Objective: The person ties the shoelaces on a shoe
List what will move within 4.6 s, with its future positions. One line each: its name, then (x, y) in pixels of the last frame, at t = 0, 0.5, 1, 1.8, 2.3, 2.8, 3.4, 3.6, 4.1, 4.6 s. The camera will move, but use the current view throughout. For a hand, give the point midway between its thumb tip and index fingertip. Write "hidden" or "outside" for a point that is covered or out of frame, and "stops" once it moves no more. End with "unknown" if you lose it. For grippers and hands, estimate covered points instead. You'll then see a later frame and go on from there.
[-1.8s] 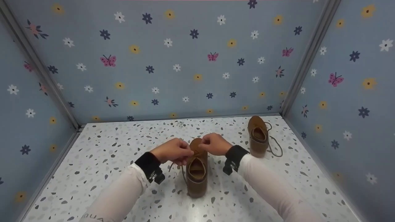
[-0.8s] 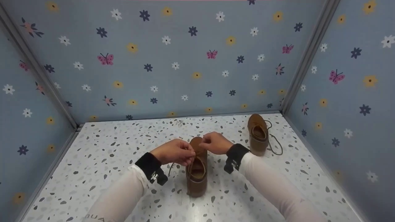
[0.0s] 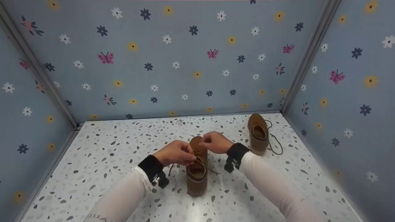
left hand: (190, 155) (190, 160) (183, 142) (192, 142) (192, 141) (190, 141) (186, 142) (186, 143) (184, 145) (183, 146)
right hand: (197, 143) (196, 142) (196, 142) (194, 141) (198, 136) (197, 154) (196, 155) (197, 153) (199, 152) (199, 150)

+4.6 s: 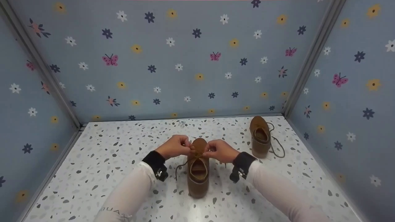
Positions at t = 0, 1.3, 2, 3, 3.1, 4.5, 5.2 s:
left hand: (185, 148) (185, 152) (187, 157) (188, 156) (188, 154) (194, 151) (193, 150)

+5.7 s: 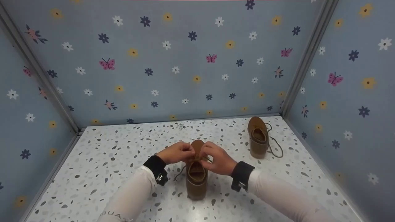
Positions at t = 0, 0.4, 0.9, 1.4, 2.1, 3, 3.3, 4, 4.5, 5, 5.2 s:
left hand: (190, 152) (188, 151) (183, 150) (178, 151) (184, 151) (183, 155) (180, 156) (175, 160) (176, 160) (182, 147) (188, 152)
right hand: (197, 157) (203, 156) (208, 154) (210, 153) (206, 157) (215, 154) (216, 154) stops

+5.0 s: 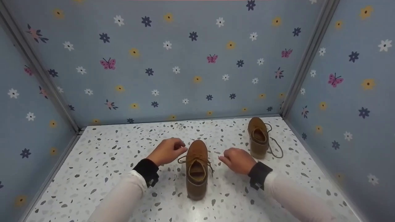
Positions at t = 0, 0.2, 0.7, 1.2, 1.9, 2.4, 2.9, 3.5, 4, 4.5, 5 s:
brown suede shoe: (197, 170) (197, 170) (197, 170) (197, 170) (191, 161) (162, 149) (142, 147) (138, 151) stops
brown suede shoe: (258, 138) (258, 138) (258, 138) (258, 138) (258, 135) (258, 136) (258, 135) (253, 136) (233, 136) (217, 149) (204, 163)
brown shoelace: (197, 158) (197, 158) (197, 158) (197, 158) (194, 152) (165, 141) (144, 138) (139, 141) (138, 141) (134, 145) (134, 145)
brown shoelace: (271, 139) (271, 139) (271, 139) (271, 139) (271, 139) (271, 139) (273, 139) (268, 132) (245, 130) (230, 144) (226, 159)
left hand: (182, 147) (189, 152) (188, 162) (187, 162) (179, 153) (150, 140) (129, 140) (127, 143) (125, 141) (128, 133) (146, 128)
right hand: (219, 158) (218, 156) (225, 142) (242, 136) (249, 138) (250, 139) (250, 140) (249, 137) (234, 143) (214, 156) (199, 173)

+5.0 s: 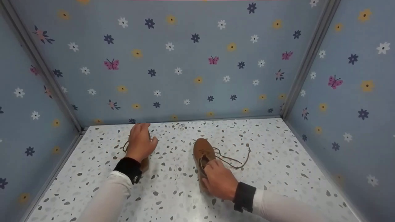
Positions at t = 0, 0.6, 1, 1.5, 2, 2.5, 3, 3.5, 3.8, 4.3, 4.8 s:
brown shoelace: (227, 159) (226, 160) (218, 160) (200, 152) (203, 155) stops
left hand: (148, 127) (199, 148) (199, 143) (189, 132) (179, 134) (174, 135) (171, 137) (173, 139) (174, 140) (175, 137) (175, 135)
right hand: (200, 172) (197, 177) (197, 178) (200, 172) (217, 158) (224, 164) (226, 159) (224, 147) (224, 144) (225, 139) (227, 135)

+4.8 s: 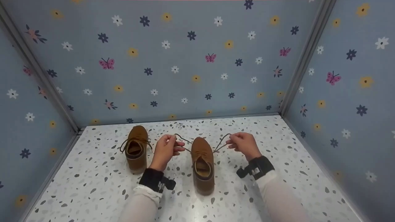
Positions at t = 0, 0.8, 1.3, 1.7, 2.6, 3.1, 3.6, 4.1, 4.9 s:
brown shoelace: (202, 154) (203, 153) (203, 152) (203, 152) (208, 147) (208, 147) (207, 142) (208, 138) (206, 136)
left hand: (172, 134) (177, 138) (179, 136) (181, 134) (185, 135) (189, 135) (191, 131) (204, 134) (205, 139)
right hand: (225, 134) (226, 131) (225, 128) (223, 126) (215, 123) (212, 122) (210, 118) (208, 115) (201, 117)

